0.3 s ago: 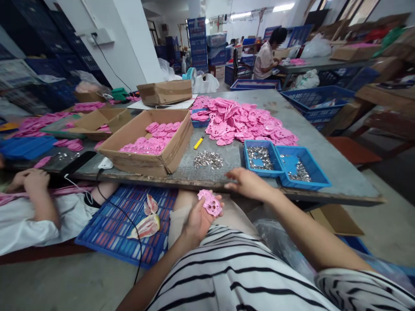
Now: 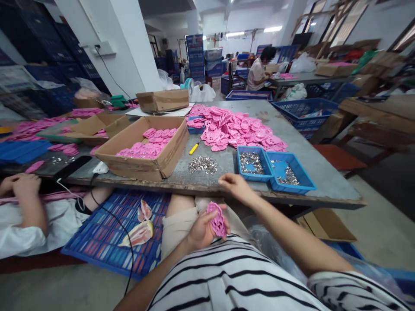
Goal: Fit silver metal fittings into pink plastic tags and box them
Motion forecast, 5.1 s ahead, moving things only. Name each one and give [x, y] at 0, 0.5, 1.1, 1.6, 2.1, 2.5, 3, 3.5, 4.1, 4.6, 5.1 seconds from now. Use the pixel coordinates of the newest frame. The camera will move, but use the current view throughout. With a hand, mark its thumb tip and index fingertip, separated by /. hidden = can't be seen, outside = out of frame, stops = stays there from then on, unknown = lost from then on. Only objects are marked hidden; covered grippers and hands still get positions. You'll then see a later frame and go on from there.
pink plastic tag: [217, 220] [227, 226] [211, 212] [207, 192] [204, 192] [206, 190] [201, 179] [197, 180] [198, 183] [195, 183] [194, 183]
small silver metal fitting: hidden hidden hidden hidden hidden hidden [223, 166] [204, 180] [205, 183] [203, 183] [200, 184]
left hand: [217, 209]/[226, 206] [230, 219]/[232, 217] [216, 213]/[215, 206] [211, 192]/[213, 188] [209, 192]/[210, 189] [210, 189]/[211, 187] [207, 179]/[204, 176] [206, 185]/[199, 178] [207, 188]/[200, 181] [201, 188]/[194, 175] [202, 189]/[193, 179]
right hand: [219, 180]/[219, 184] [210, 185]/[213, 194] [256, 170]/[252, 172] [255, 169]/[252, 172] [256, 168]/[253, 170] [257, 168]/[257, 169] [222, 164]/[227, 166] [204, 177]/[207, 181] [204, 184]/[208, 186] [203, 183]/[205, 185] [200, 184]/[204, 187]

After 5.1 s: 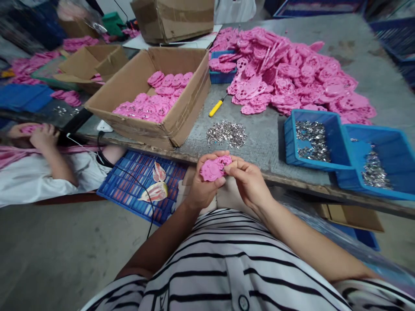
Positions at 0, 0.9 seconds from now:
right hand: [224, 168]/[228, 173] [287, 136]/[290, 136]

